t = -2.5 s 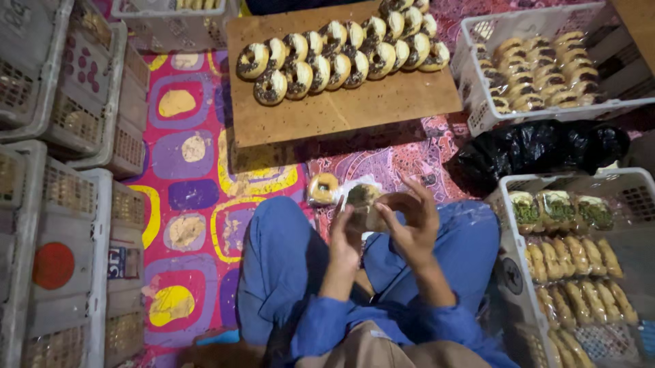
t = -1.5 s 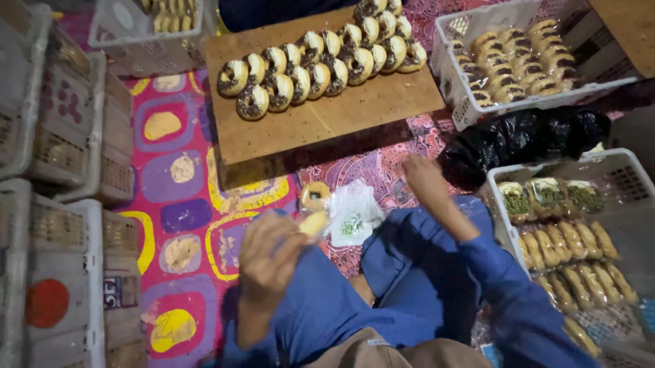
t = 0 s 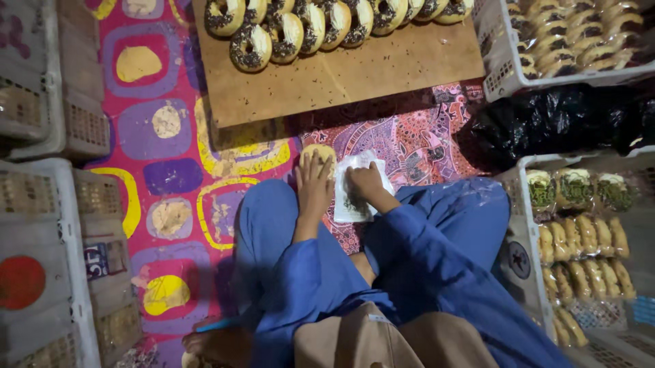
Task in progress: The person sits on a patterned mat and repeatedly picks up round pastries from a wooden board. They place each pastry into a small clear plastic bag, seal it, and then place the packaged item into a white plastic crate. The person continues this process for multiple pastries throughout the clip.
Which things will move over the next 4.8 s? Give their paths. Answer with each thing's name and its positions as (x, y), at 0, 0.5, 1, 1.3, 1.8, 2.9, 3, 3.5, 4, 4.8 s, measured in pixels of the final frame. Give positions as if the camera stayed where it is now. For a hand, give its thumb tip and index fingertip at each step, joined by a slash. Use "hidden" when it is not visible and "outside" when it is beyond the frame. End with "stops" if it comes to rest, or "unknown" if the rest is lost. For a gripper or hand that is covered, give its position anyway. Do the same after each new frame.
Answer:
chocolate and cream topped donut: (251, 48) (251, 48) (251, 48) (243, 32) (302, 159) (366, 201) (366, 197) (411, 204) (428, 231) (326, 234)
clear plastic bag with green print: (357, 190) (383, 184) (275, 165) (218, 185) (250, 177) (359, 201) (363, 204) (423, 226) (456, 263) (327, 248)
left hand: (330, 179)/(325, 155) (380, 176)/(380, 175) (274, 161)/(274, 150) (223, 192)/(229, 174) (249, 180)/(258, 161) (335, 185)/(340, 140) (357, 195)/(354, 146) (339, 191)/(335, 175) (405, 243)/(414, 231) (301, 189)/(299, 189)
right hand: (353, 178)/(351, 173) (386, 197)/(378, 191) (323, 207)/(297, 182) (269, 58)/outside (324, 180)/(345, 118) (372, 213)/(424, 164) (373, 207)/(426, 160) (403, 211)/(416, 165) (420, 234)/(421, 221) (338, 196)/(345, 185)

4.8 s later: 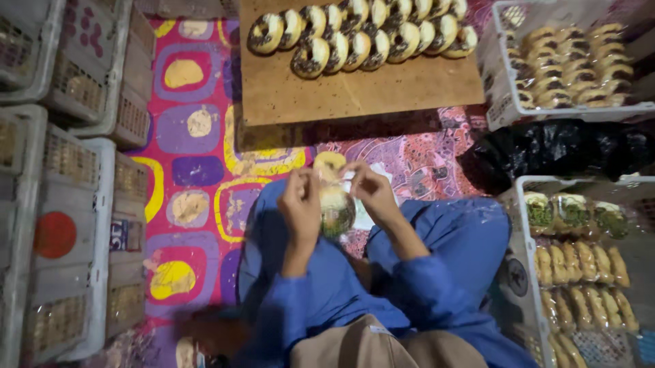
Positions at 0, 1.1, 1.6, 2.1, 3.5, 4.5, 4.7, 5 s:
chocolate and cream topped donut: (329, 165) hidden (451, 247) (612, 350) hidden hidden hidden hidden
chocolate and cream topped donut: (334, 211) (328, 164) (454, 236) (627, 349) hidden hidden hidden hidden
stack of bagged donuts: hidden (323, 178) (444, 262) (584, 351) hidden hidden hidden hidden
clear plastic bag with green print: (329, 165) hidden (452, 247) (613, 350) hidden hidden hidden hidden
clear plastic bag with green print: (334, 208) (329, 163) (459, 236) (632, 350) hidden hidden hidden hidden
clear plastic bag with green print: (369, 197) (369, 197) (369, 197) (369, 197) (369, 197) (369, 197) (370, 186) (373, 184)
left hand: (315, 176)/(313, 176) (323, 160)/(322, 161) (435, 285)/(444, 218) (531, 337)/(545, 272) (370, 209)/(376, 203) (337, 172)/(351, 172) (348, 169)/(351, 169) (374, 198)/(357, 173)
right hand: (347, 186)/(355, 179) (321, 164)/(357, 156) (429, 274)/(484, 239) (567, 349)/(607, 341) (598, 305)/(621, 313) (372, 165)/(375, 152) (370, 174)/(374, 166) (365, 167)/(367, 162)

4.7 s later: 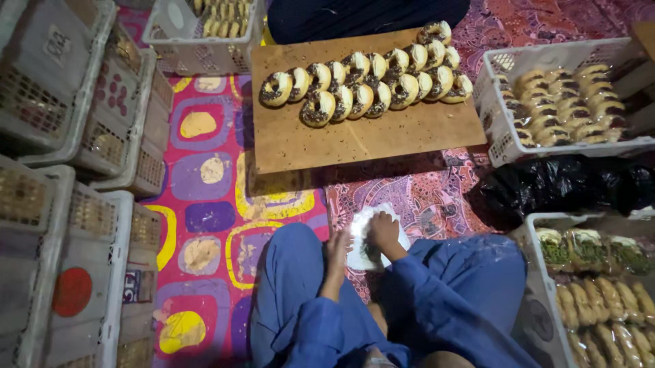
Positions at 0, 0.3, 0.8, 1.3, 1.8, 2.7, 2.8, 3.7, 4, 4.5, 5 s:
chocolate and cream topped donut: (317, 108) (317, 108) (317, 108) (317, 108) (337, 156) (369, 246) (368, 244) (412, 301) (395, 274) (330, 285) (306, 278)
clear plastic bag with green print: (372, 241) (376, 239) (414, 231) (306, 220) (304, 216) (351, 236) (357, 238) (411, 296) (393, 272) (330, 280) (306, 279)
left hand: (349, 228)/(352, 227) (379, 255)/(359, 230) (411, 245)/(416, 233) (290, 218)/(296, 212) (282, 223)/(296, 208) (360, 251)/(359, 212) (371, 258)/(375, 216) (404, 274)/(400, 260) (391, 292)/(388, 286) (319, 262)/(318, 260) (292, 289)/(290, 294)
right hand: (371, 229)/(375, 221) (366, 223)/(367, 217) (401, 251)/(393, 231) (334, 145)/(332, 114) (338, 174)/(349, 125) (380, 269)/(410, 211) (379, 268)/(418, 210) (429, 265)/(427, 233) (399, 296)/(400, 282) (421, 256)/(412, 232) (327, 285)/(328, 288)

